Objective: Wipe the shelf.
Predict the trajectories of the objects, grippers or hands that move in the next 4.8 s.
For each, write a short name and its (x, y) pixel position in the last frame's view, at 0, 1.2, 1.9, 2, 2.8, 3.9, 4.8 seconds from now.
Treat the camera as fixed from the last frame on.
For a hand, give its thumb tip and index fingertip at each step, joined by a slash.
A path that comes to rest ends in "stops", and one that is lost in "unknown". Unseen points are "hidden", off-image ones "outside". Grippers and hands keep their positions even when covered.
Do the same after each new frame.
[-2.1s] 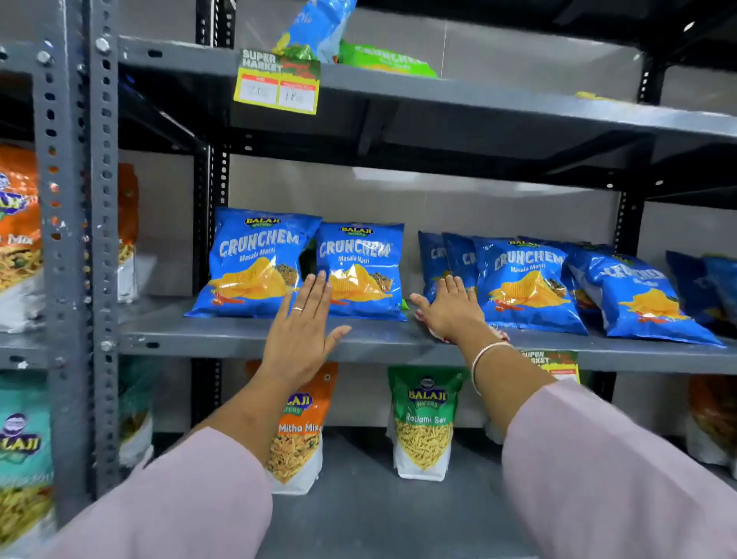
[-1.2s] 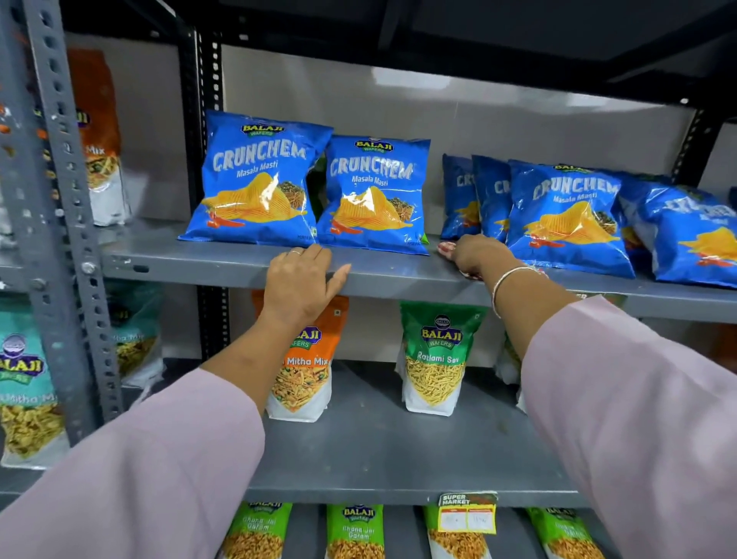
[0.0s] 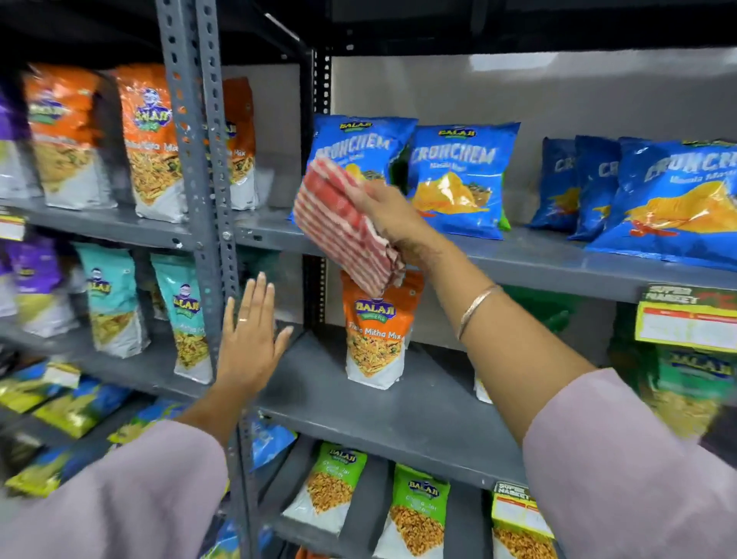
red and white checked rag: (343, 226) (313, 387) (310, 365) (314, 362) (293, 369) (314, 377) (313, 348)
left hand: (288, 324)/(266, 288) (255, 308)/(233, 275) (249, 305)/(231, 276) (248, 306)/(231, 277) (251, 306)/(235, 276) (252, 308)/(232, 275) (247, 305)/(233, 275)
right hand: (341, 182)/(330, 209) (295, 371)/(322, 369) (307, 353)/(326, 341) (312, 347)/(330, 337) (265, 350)/(287, 345) (304, 378)/(325, 360) (304, 335)/(316, 332)

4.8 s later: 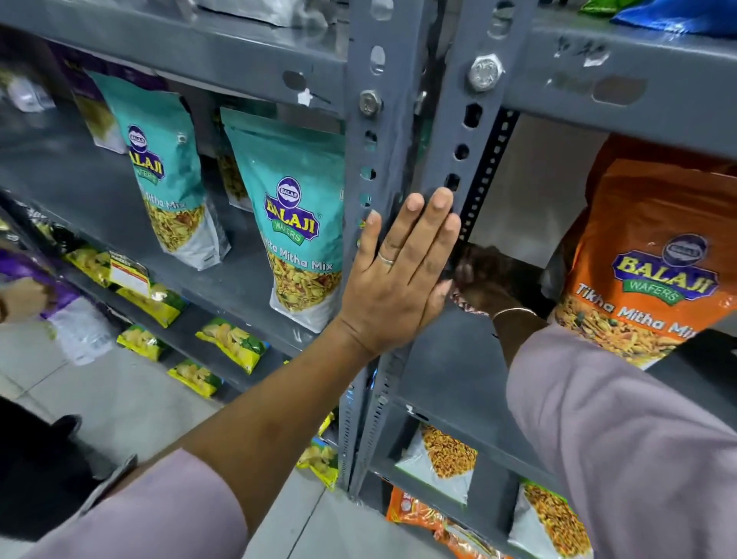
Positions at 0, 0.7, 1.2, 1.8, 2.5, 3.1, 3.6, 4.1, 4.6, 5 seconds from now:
red and white checked rag: (468, 299) (538, 411) (568, 433) (629, 460) (702, 426) (654, 363) (680, 447) (736, 474) (683, 441) (676, 371)
left hand: (447, 271)/(448, 208) (447, 269)/(455, 207) (440, 265)/(441, 197) (579, 446)/(533, 388) (570, 454)/(541, 416) (566, 456)/(540, 417) (570, 459)/(543, 422) (567, 456)/(540, 421) stops
right hand: (456, 276)/(468, 268) (519, 415)/(544, 382) (536, 421)/(573, 399) (600, 465)/(618, 423) (679, 419)/(715, 396) (637, 339)/(640, 324) (668, 460)/(658, 416) outside/(735, 435) (659, 442)/(671, 406) (651, 361)/(662, 335)

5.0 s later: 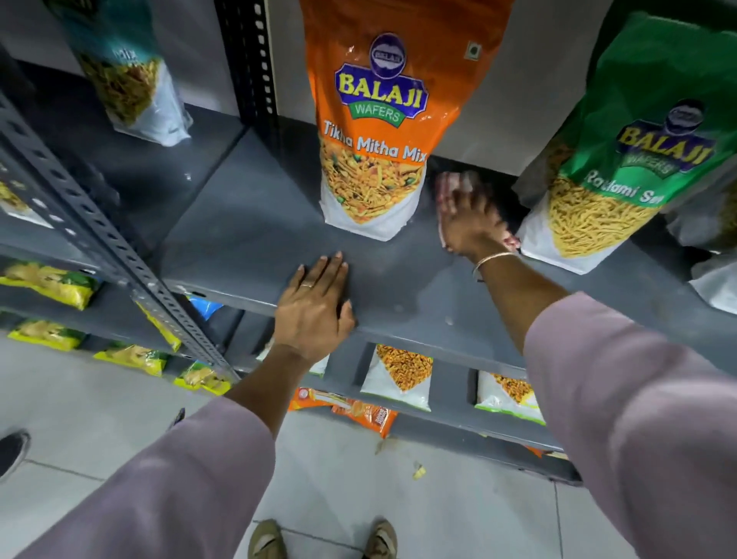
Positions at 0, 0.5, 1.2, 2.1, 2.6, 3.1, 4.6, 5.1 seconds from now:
red and white checked rag: (468, 211) (454, 191) (479, 312) (620, 335) (673, 351) (661, 301) (637, 248) (656, 359)
left hand: (344, 299)/(337, 273) (348, 297)/(341, 271) (348, 301)/(339, 279) (452, 315)/(426, 287) (633, 373)/(548, 313) (569, 358)/(530, 327) (561, 354)/(535, 324) (560, 360)/(531, 334)
right hand: (444, 205)/(461, 180) (438, 178)/(449, 150) (455, 316)/(461, 280) (584, 336)/(611, 297) (644, 345)/(672, 315) (637, 296)/(654, 272) (603, 247)/(598, 218) (657, 376)/(627, 345)

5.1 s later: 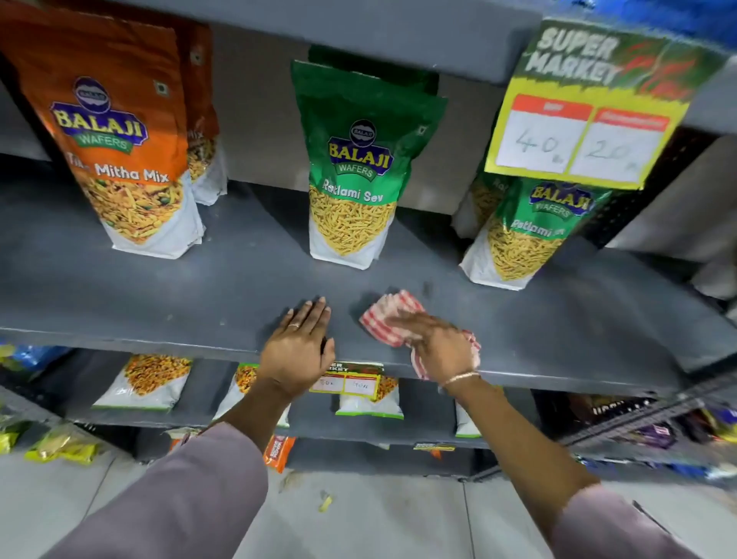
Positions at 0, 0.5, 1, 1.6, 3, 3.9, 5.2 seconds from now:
red and white checked rag: (409, 328) (431, 316) (443, 315) (461, 318) (574, 334) (597, 312) (600, 288)
left hand: (325, 342)/(316, 326) (325, 343)/(316, 328) (325, 341)/(315, 325) (324, 344)/(315, 330) (544, 355)/(501, 323) (520, 360)/(493, 337) (516, 362)/(490, 339)
right hand: (412, 343)/(386, 321) (411, 329)/(415, 289) (418, 319)/(437, 283) (433, 318)/(456, 289) (552, 335)/(559, 307) (580, 312)/(582, 288) (597, 300)/(585, 274)

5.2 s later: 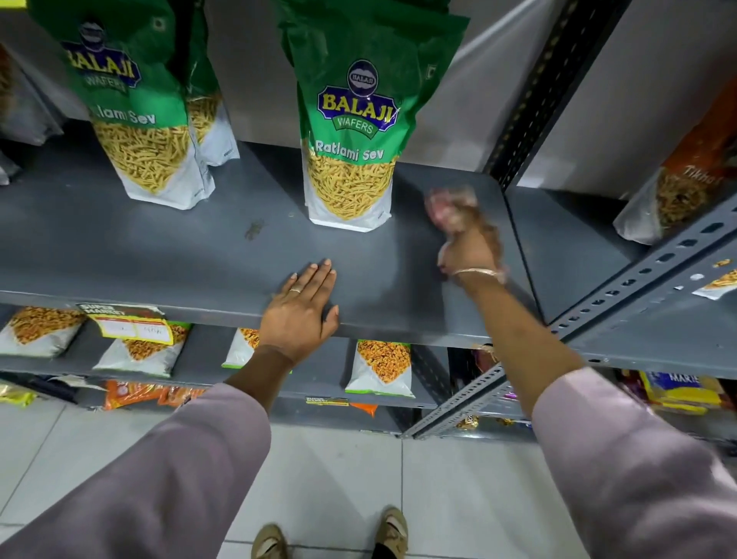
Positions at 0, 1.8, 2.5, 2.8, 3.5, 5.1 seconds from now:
red and white checked rag: (458, 226) (499, 240) (495, 269) (450, 298) (405, 296) (447, 226)
right hand: (451, 240)/(445, 209) (469, 234)/(500, 213) (487, 295)/(496, 260) (419, 319)/(451, 273) (402, 314)/(384, 272) (421, 232)/(432, 194)

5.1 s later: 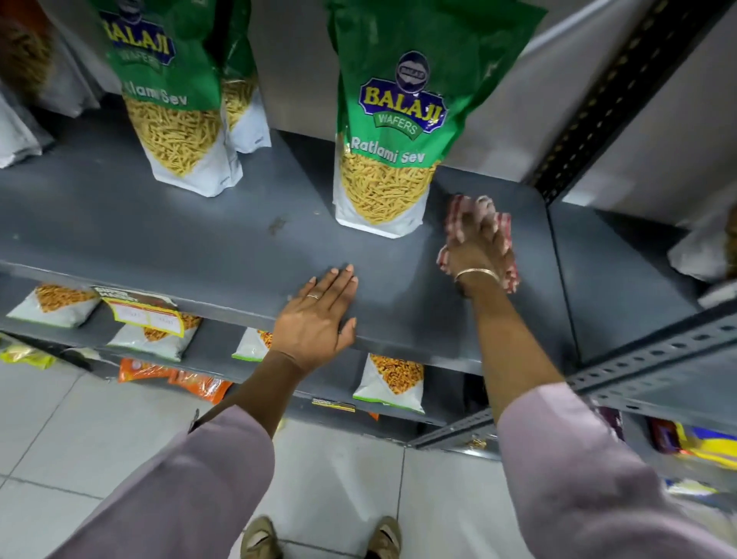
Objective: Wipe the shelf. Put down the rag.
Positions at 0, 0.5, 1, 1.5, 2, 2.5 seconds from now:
red and white checked rag: (478, 240) (425, 382) (414, 308) (405, 301) hidden outside
left hand: (348, 314)/(344, 284) (352, 298)/(342, 291) (377, 283)/(361, 271) (388, 280)/(383, 275) unknown
right hand: (449, 244)/(465, 204) (433, 377)/(409, 358) (452, 290)/(467, 287) (409, 300)/(416, 275) unknown

